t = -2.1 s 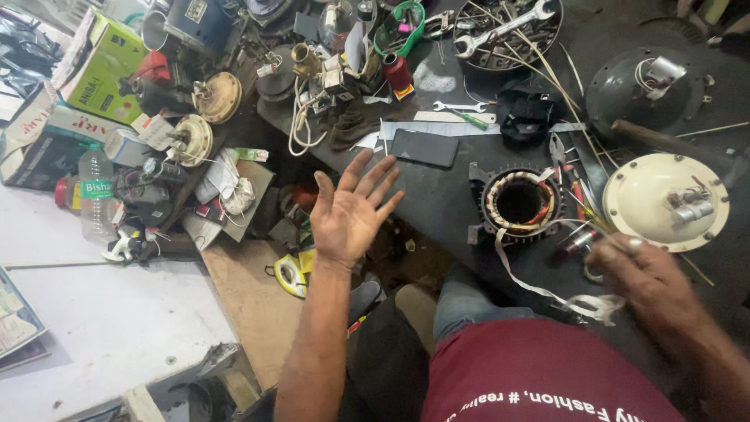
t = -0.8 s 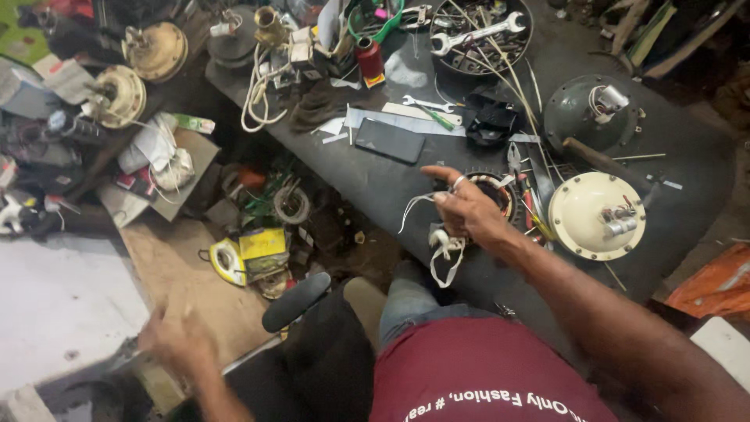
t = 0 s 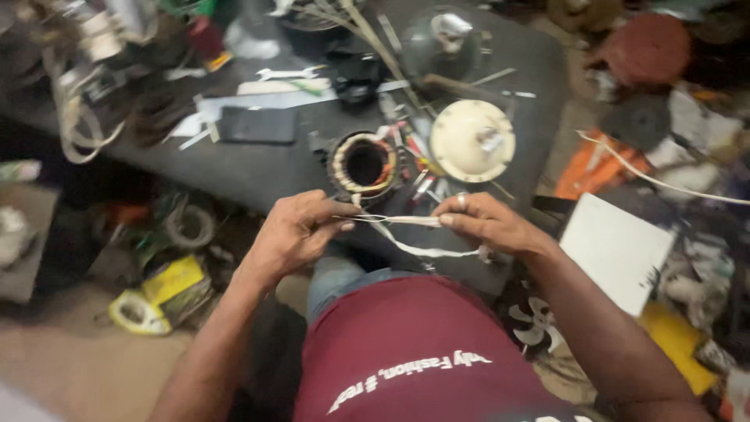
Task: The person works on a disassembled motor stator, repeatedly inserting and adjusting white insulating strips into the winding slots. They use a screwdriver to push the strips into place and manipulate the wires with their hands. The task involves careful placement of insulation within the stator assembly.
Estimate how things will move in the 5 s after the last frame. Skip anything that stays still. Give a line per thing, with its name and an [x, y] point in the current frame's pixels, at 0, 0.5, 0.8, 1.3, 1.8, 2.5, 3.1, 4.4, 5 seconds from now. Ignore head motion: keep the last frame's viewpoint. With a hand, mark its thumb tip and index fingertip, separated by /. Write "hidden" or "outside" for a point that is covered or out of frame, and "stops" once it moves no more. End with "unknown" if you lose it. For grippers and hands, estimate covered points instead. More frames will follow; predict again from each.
white cloth insulating strip: [416, 240] [377, 227] [385, 222] [382, 224] [348, 228] [382, 224] [380, 227] [363, 197] [360, 201]
left hand: [347, 226]/[352, 211] [383, 238]/[383, 237] [342, 219]/[346, 198] [339, 219]/[353, 204] [345, 211]/[350, 197] [352, 208]/[358, 198] [356, 194]/[362, 186] [354, 188]/[362, 178] [352, 185]/[361, 177]
right hand: [444, 220]/[433, 224] [404, 253]/[398, 241] [411, 222]/[407, 211] [400, 201]/[399, 192] [357, 235]/[355, 232] [394, 223]/[393, 217] [407, 208]/[403, 199] [368, 196]/[360, 186] [363, 207]/[367, 204]

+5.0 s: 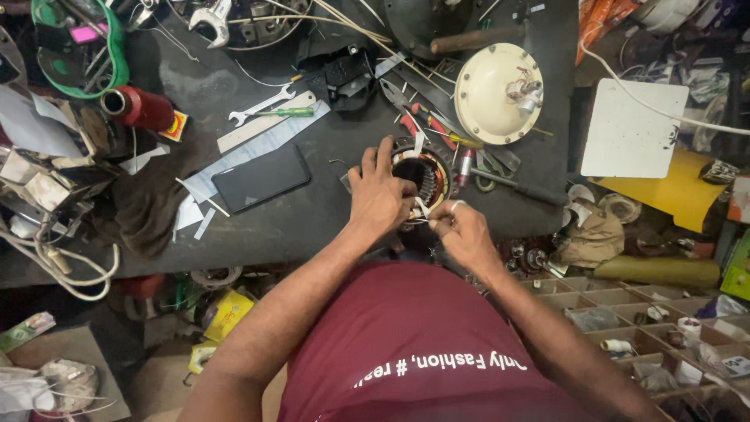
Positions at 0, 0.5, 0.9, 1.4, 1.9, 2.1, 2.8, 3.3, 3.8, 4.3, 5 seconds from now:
white cloth insulating strip: [421, 213] [424, 214] [442, 225] [438, 223] [418, 207] [416, 204] [428, 217] [417, 206] [443, 234] [529, 289] [541, 374]
yellow-handled screwdriver: [462, 141] [462, 141] [454, 134] [467, 199] [426, 222] [428, 217] [445, 219] [431, 205] [542, 198] [598, 196] [470, 162]
left hand: [410, 206]/[415, 193] [406, 204]/[414, 191] [407, 203]/[411, 191] [410, 200]/[412, 186] [410, 200]/[411, 186] [410, 201]/[411, 186] [408, 200]/[411, 189] [411, 200]/[413, 187] [410, 201]/[414, 188] [475, 277]/[485, 248] outside/[583, 420]
right hand: [435, 224]/[435, 217] [435, 218]/[434, 210] [459, 148]/[459, 144] [469, 207]/[462, 190] [420, 235]/[423, 228] [423, 226]/[422, 217] [440, 233]/[436, 228] [430, 225]/[411, 222] [544, 236]/[542, 253] [651, 258]/[636, 262] [578, 342]/[510, 306]

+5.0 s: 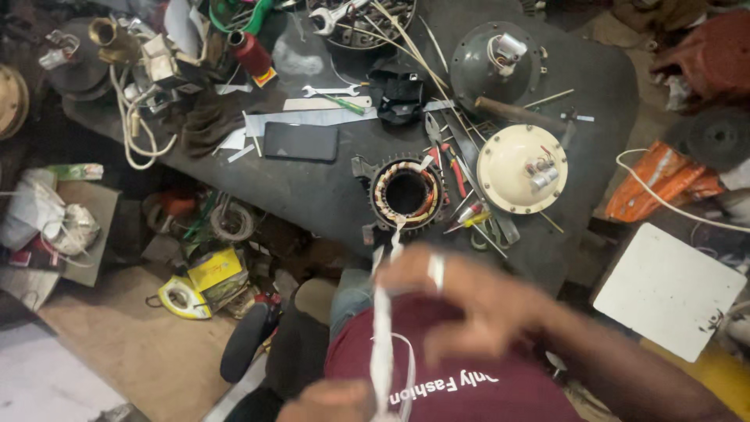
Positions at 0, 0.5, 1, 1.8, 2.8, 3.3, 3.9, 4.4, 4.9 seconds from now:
white cloth insulating strip: [382, 334] [454, 338] [526, 301] [446, 274] [394, 252] [403, 262] [390, 233] stops
left hand: [392, 402]/[392, 392] [374, 255]/[374, 244] [393, 225]/[400, 220] [386, 262]/[402, 255] [398, 295]/[407, 287] [392, 240]/[396, 246] [375, 220]/[386, 211] [385, 191]/[393, 183] [387, 216]/[398, 213]
right hand: [443, 357]/[400, 287] outside [626, 264]/[574, 280] [548, 246]/[521, 258] [397, 257]/[390, 251] [401, 269]/[406, 260] [406, 224]/[401, 217] [403, 209]/[407, 202] [473, 222]/[482, 209]

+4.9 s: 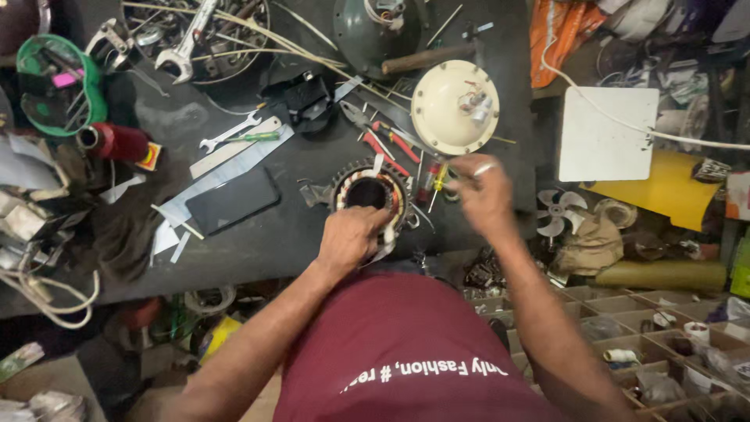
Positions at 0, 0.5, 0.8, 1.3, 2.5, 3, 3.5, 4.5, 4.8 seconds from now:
white cloth insulating strip: [387, 240] [395, 233] [444, 261] [416, 247] [396, 236] [366, 255] [387, 266] [397, 252] [397, 252]
motor stator in black finned housing: [367, 199] [377, 194] [375, 201] [374, 193] [374, 193] [379, 200] [385, 205] [384, 200] [385, 197]
left hand: [379, 229]/[386, 220] [387, 228]/[395, 219] [400, 241]/[402, 232] [399, 248]/[396, 232] [393, 245]/[394, 233] [389, 253]/[390, 242] [394, 262]/[396, 252] stops
right hand: [455, 184]/[455, 167] [450, 219]/[440, 212] [465, 205]/[444, 202] [416, 217]/[405, 213] [400, 200]/[387, 198] [388, 206]/[381, 207] [392, 208]/[385, 205] stops

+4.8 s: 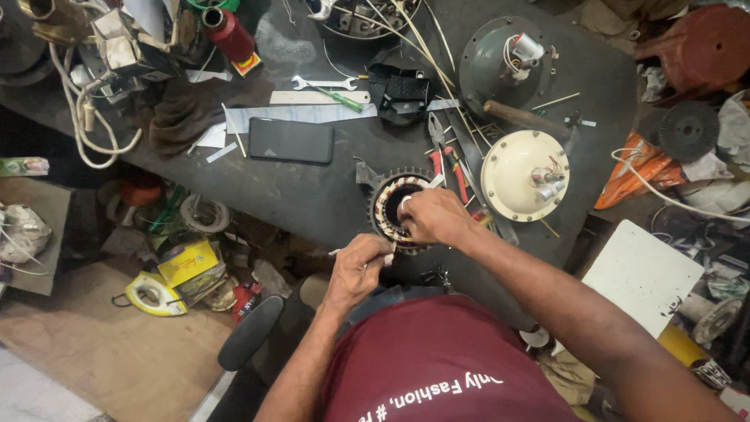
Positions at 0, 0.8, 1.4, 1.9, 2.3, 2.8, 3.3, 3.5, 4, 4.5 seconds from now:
white cloth insulating strip: [387, 258] [384, 260] [385, 261] [387, 261] [384, 252] [380, 250] stops
left hand: [378, 259]/[387, 251] [379, 258]/[385, 252] [378, 260]/[386, 254] [381, 260]/[386, 255] [373, 252]/[381, 243] [370, 251]/[379, 242] [369, 246]/[378, 238] stops

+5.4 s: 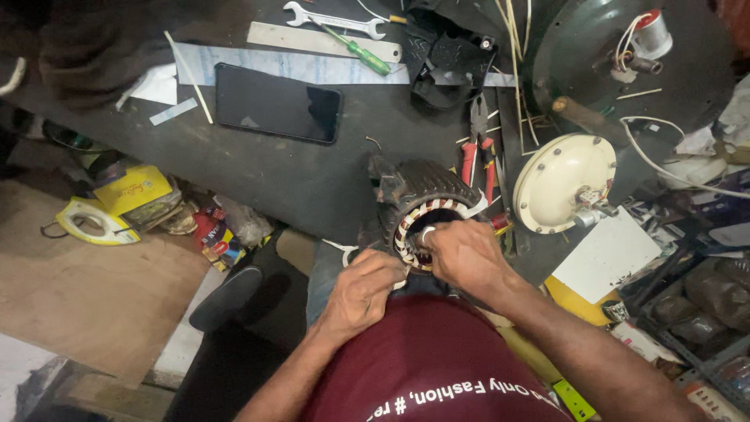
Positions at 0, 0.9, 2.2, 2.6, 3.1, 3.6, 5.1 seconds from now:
white cloth insulating strip: [398, 281] [395, 286] [398, 306] [420, 312] [420, 309] [409, 279] [403, 271]
left hand: [389, 282]/[402, 275] [385, 285]/[396, 279] [388, 316]/[398, 318] [383, 310]/[403, 306] [382, 308]/[402, 303] [383, 314]/[391, 308] [395, 275]/[410, 270]
right hand: [439, 247]/[430, 246] [424, 246]/[425, 235] [432, 250]/[421, 241] [426, 251]/[420, 243] [427, 248]/[419, 233] [433, 240]/[417, 230] [421, 241]/[418, 232]

